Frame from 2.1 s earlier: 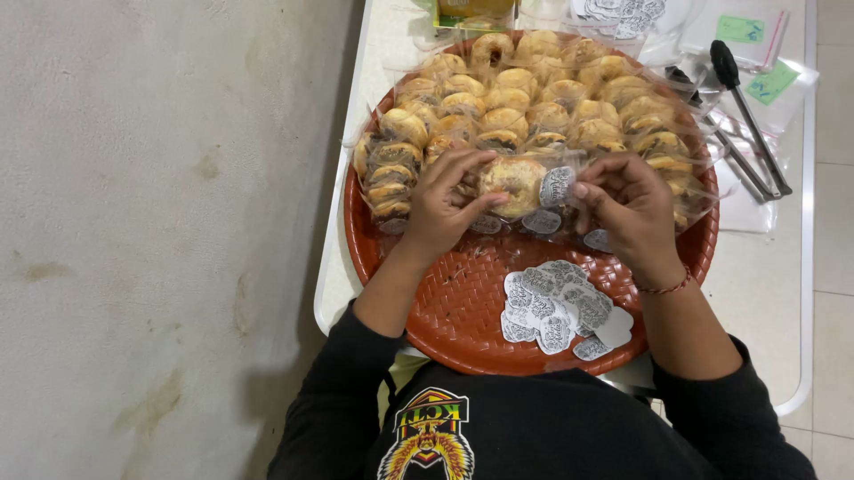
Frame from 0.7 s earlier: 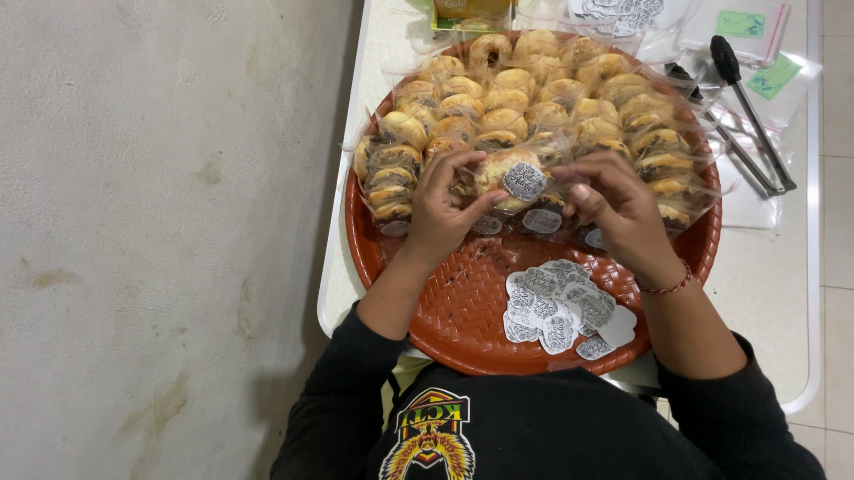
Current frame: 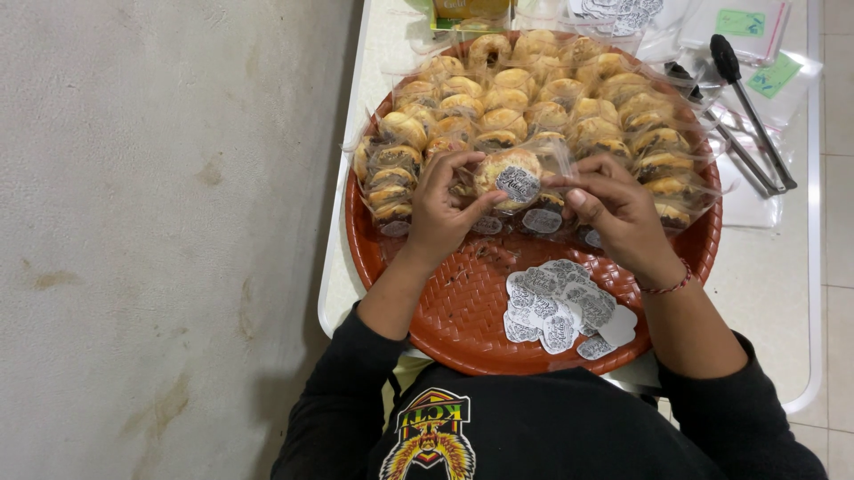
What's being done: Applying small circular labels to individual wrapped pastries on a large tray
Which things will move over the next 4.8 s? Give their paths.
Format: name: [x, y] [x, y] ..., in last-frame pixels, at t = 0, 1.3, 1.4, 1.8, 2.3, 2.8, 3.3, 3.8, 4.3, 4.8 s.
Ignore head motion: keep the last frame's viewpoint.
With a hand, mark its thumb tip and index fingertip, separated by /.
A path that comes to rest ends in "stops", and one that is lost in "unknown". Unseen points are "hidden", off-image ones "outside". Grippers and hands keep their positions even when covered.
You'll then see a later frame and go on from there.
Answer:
wrapped round pastry: [510, 179] [531, 202] [530, 206] [536, 211] [537, 211] [613, 52] [492, 25] [471, 48] [493, 20] [475, 40]
small printed label: [518, 184] [530, 214] [530, 215] [539, 216] [537, 220] [617, 68] [502, 36] [479, 56] [483, 55] [486, 54]
left hand: [502, 190]/[477, 155] [519, 215]/[500, 178] [526, 226]/[506, 177] [523, 232]/[512, 181] [522, 237]/[515, 181] [533, 239]/[539, 207] [534, 267]/[537, 249] [531, 273]/[529, 255] stops
right hand: [574, 194]/[555, 181] [547, 212]/[563, 146] [551, 214]/[566, 152] [559, 191]/[560, 155] [556, 215]/[557, 164] [656, 51]/[637, 39] [514, 17]/[526, 25] [479, 29]/[474, 31] [517, 10]/[524, 14] [495, 21]/[506, 37]

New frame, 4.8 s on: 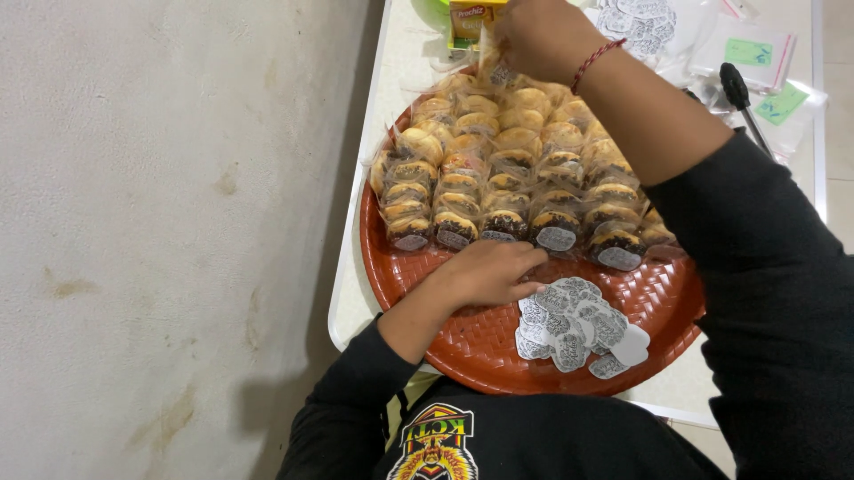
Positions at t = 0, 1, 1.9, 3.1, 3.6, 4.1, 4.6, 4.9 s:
wrapped round pastry: hidden hidden [539, 81] hidden [533, 249] [518, 251] [518, 257] [515, 262]
left hand: [542, 291]/[539, 271] [542, 292]/[535, 275] [540, 289]/[536, 275] [546, 257]/[544, 245] [540, 265]/[540, 232] [525, 265]/[533, 232] [527, 272]/[539, 240] [520, 276]/[536, 248]
right hand: [511, 42]/[521, 58] [502, 67]/[501, 63] [525, 88]/[528, 91] unknown

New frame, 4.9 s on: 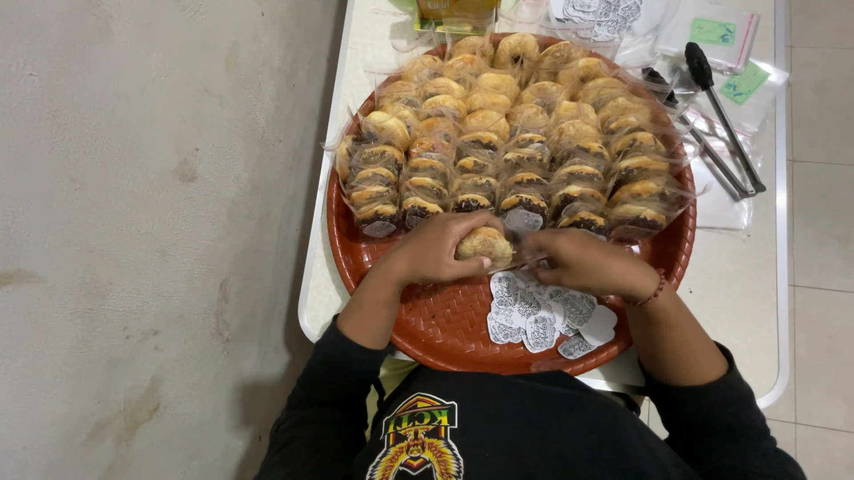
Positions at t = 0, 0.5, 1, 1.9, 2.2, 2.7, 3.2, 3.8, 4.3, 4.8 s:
small printed label: [524, 263] [524, 241] [517, 246] [506, 243] [504, 247] [498, 245] [501, 241] [495, 240] [491, 244] [487, 247]
left hand: [487, 262]/[503, 234] [461, 272]/[486, 245] [460, 267]/[488, 238] [459, 265]/[493, 231] [460, 266]/[493, 231] [462, 265]/[491, 226] [466, 263]/[495, 221] [466, 259]/[496, 218] [463, 258]/[496, 217] [473, 255]/[493, 219]
right hand: [538, 274]/[521, 260] [537, 241]/[527, 215] [536, 243]/[529, 227] [535, 219]/[519, 224] [540, 216]/[520, 230] [536, 221]/[513, 223] [540, 221]/[523, 232] [534, 225]/[514, 235] [530, 228]/[508, 233] [524, 235]/[504, 235]

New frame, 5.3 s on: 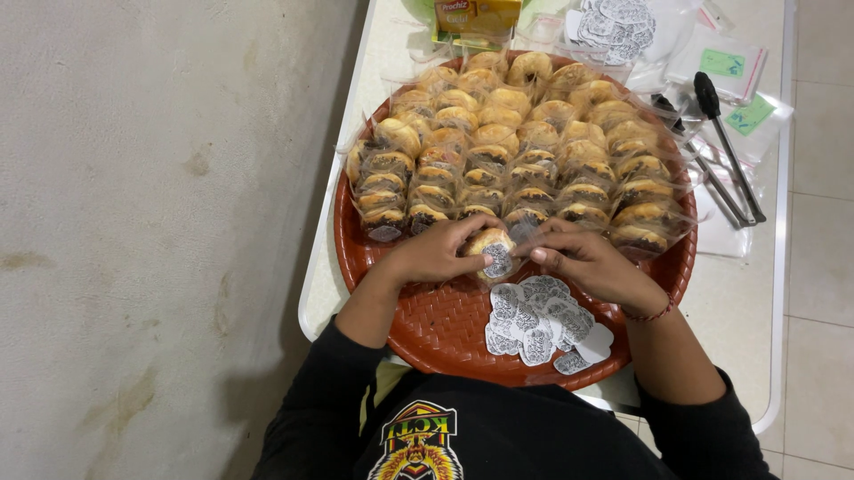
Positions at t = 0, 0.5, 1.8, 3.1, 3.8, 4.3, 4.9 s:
wrapped round pastry: [491, 253] [495, 254] [567, 24] [525, 59] stops
small printed label: [496, 260] [498, 262] [564, 38] hidden hidden hidden hidden
wrapped round pastry: [594, 95] [594, 95] [594, 95] hidden [593, 89] [637, 48] [516, 262]
left hand: [491, 261]/[505, 228] [488, 264]/[506, 229] [490, 282]/[496, 263] [489, 282]/[493, 263] [489, 279]/[504, 263] [491, 278]/[501, 264] [494, 295]/[507, 253]
right hand: [535, 251]/[513, 252] [519, 276]/[524, 220] [584, 39]/[582, 18] [543, 68]/[533, 75] [609, 73]/[614, 64] [658, 38]/[669, 36] [541, 255]/[543, 250]

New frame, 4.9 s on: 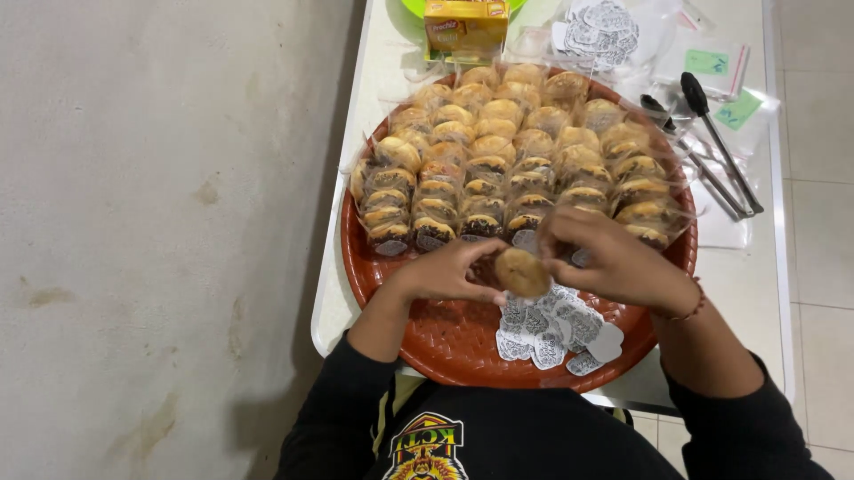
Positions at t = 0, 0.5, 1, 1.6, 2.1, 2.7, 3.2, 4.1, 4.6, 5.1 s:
wrapped round pastry: [522, 272] [486, 281] [488, 279] [485, 271] [491, 273] [497, 271] [498, 257] [499, 261] stops
small printed label: hidden hidden hidden [535, 275] [530, 261] [515, 263] [511, 251] [508, 261] [506, 268] [505, 272]
left hand: [503, 307]/[512, 263] [475, 293]/[481, 272] [473, 292]/[484, 269] [470, 289]/[490, 262] [477, 288]/[494, 262] [483, 286]/[495, 258] [486, 270]/[496, 240] stops
right hand: [547, 265]/[548, 259] [530, 304]/[519, 289] [531, 306]/[518, 290] [545, 272]/[545, 269] [551, 262]/[546, 248] [546, 251]/[531, 248] [552, 251]/[528, 238] [548, 253]/[527, 253] [542, 262]/[520, 259] [538, 270]/[516, 260]

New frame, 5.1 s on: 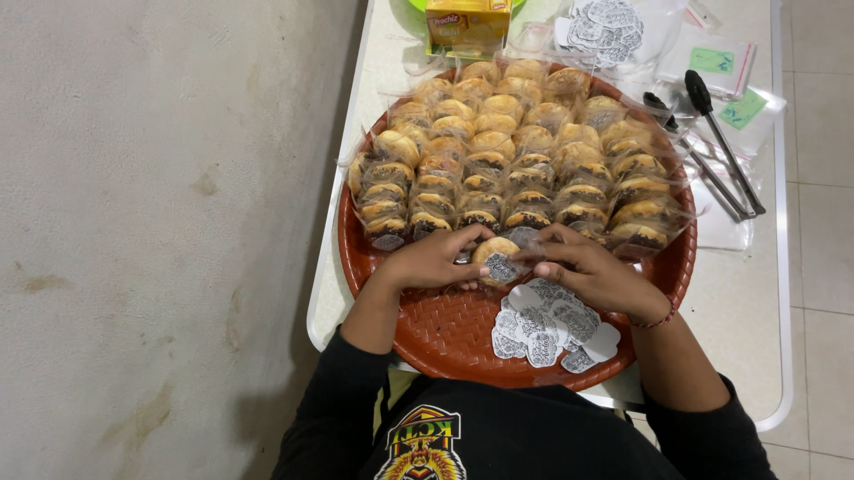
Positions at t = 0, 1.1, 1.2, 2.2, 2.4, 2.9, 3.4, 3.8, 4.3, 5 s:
wrapped round pastry: [498, 260] [508, 271] [509, 275] [658, 94] [614, 52] [588, 69] [574, 81] stops
small printed label: [502, 268] [510, 280] [510, 285] [658, 107] [613, 63] [589, 78] [578, 90] stops
left hand: [485, 269]/[495, 243] [501, 292]/[506, 264] [503, 289]/[510, 267] [545, 323]/[557, 292] [551, 307]/[564, 294] [550, 319]/[558, 306] [546, 321]/[554, 307] [547, 320]/[554, 307] [563, 311]/[580, 297] [533, 127]/[543, 138]
right hand: [534, 266]/[514, 257] [522, 276]/[515, 254] [517, 278]/[517, 268] [680, 111]/[683, 86] [645, 60]/[642, 36] [607, 59]/[604, 48] [599, 60]/[586, 69] [585, 62]/[575, 67] [586, 64]/[584, 76] [589, 68]/[584, 72]

